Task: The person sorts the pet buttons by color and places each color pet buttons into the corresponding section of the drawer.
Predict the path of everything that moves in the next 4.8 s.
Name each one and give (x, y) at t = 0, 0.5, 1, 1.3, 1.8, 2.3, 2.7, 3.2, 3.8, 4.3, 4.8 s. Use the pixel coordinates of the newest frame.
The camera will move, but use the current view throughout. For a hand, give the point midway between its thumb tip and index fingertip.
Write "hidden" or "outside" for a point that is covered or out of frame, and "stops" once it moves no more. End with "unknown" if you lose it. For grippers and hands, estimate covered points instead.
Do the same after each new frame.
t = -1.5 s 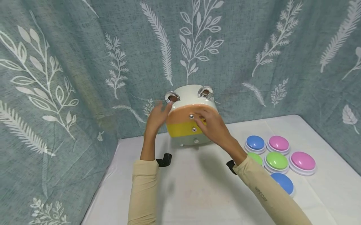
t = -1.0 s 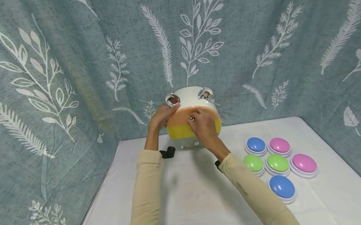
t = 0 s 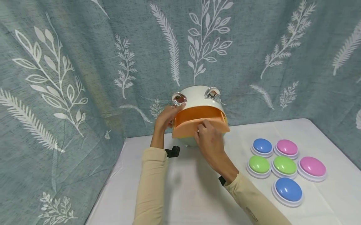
blue pet button: (262, 147) (262, 147) (262, 147) (261, 147) (259, 147) (259, 145) (246, 120) (201, 110) (186, 120) (184, 123) (187, 123)
left hand: (176, 110) (176, 107) (174, 103) (173, 103) (173, 103) (172, 103) (172, 103) (172, 103) (177, 107) (177, 108) (173, 103)
right hand: (190, 131) (190, 135) (200, 128) (233, 130) (247, 146) (246, 145) (230, 121) (191, 110) (177, 122) (176, 123) (180, 118)

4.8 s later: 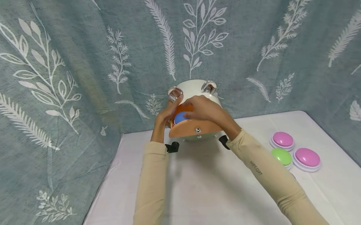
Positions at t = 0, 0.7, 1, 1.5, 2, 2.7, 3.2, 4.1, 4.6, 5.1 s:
blue pet button: (283, 181) (284, 179) (283, 180) (278, 178) (257, 138) (214, 107) (207, 113) stops
right hand: (177, 113) (263, 168) (264, 177) (260, 173) (242, 134) (202, 105) (197, 112) (199, 115) (203, 107) (186, 129)

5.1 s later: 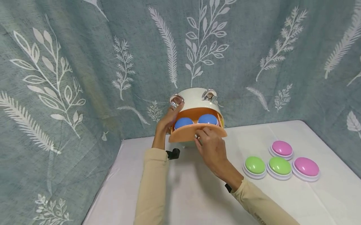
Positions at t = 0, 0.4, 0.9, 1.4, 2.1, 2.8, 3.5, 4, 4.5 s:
orange drawer: (197, 128) (196, 119) stops
yellow drawer: hidden (191, 133) (191, 133) (196, 130) (199, 135) (199, 139) stops
right hand: (187, 134) (187, 123) (187, 119) (188, 131) (192, 143) (191, 149) (190, 150) stops

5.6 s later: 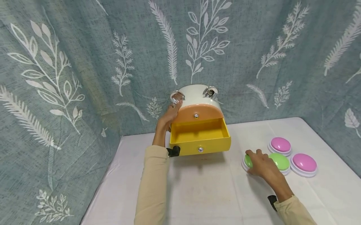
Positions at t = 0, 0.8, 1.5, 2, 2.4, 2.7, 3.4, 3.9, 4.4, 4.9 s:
green pet button: (252, 161) (248, 137) (204, 125) (184, 132) (181, 136) stops
right hand: (239, 161) (236, 135) (193, 124) (172, 130) (171, 135) (172, 137) (194, 131) (244, 143) (261, 159) (259, 160)

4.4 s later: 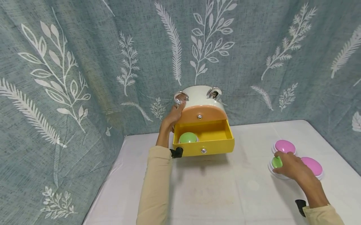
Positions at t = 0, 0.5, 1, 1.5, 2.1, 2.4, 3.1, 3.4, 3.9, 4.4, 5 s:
yellow drawer: (203, 140) (203, 140) (203, 140) (203, 140) (203, 140) (203, 140) (203, 140) (203, 140) (203, 141) (200, 134) (200, 129)
green pet button: (280, 164) (277, 164) (270, 157) (246, 131) (212, 127) (212, 132) (213, 136) (214, 136) (216, 133) (216, 133) hidden
right hand: (265, 162) (263, 162) (255, 154) (233, 129) (203, 127) (202, 133) (203, 137) (202, 136) (193, 153) (193, 141) (192, 131)

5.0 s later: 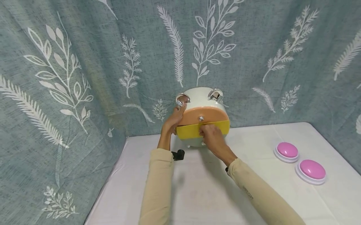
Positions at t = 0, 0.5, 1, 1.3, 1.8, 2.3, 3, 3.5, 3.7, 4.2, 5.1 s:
gray-green drawer: (197, 142) (197, 142) (197, 142) (201, 142) (203, 143) (205, 149) (206, 154) stops
pink pet button: (287, 151) (287, 151) (287, 151) (287, 151) (287, 151) (287, 151) (287, 151) (287, 151) (284, 150) (283, 151) (257, 138)
left hand: (174, 105) (175, 105) (177, 116) stops
right hand: (193, 132) (195, 134) (197, 136) (193, 144) (195, 147) (198, 160) (213, 149) unknown

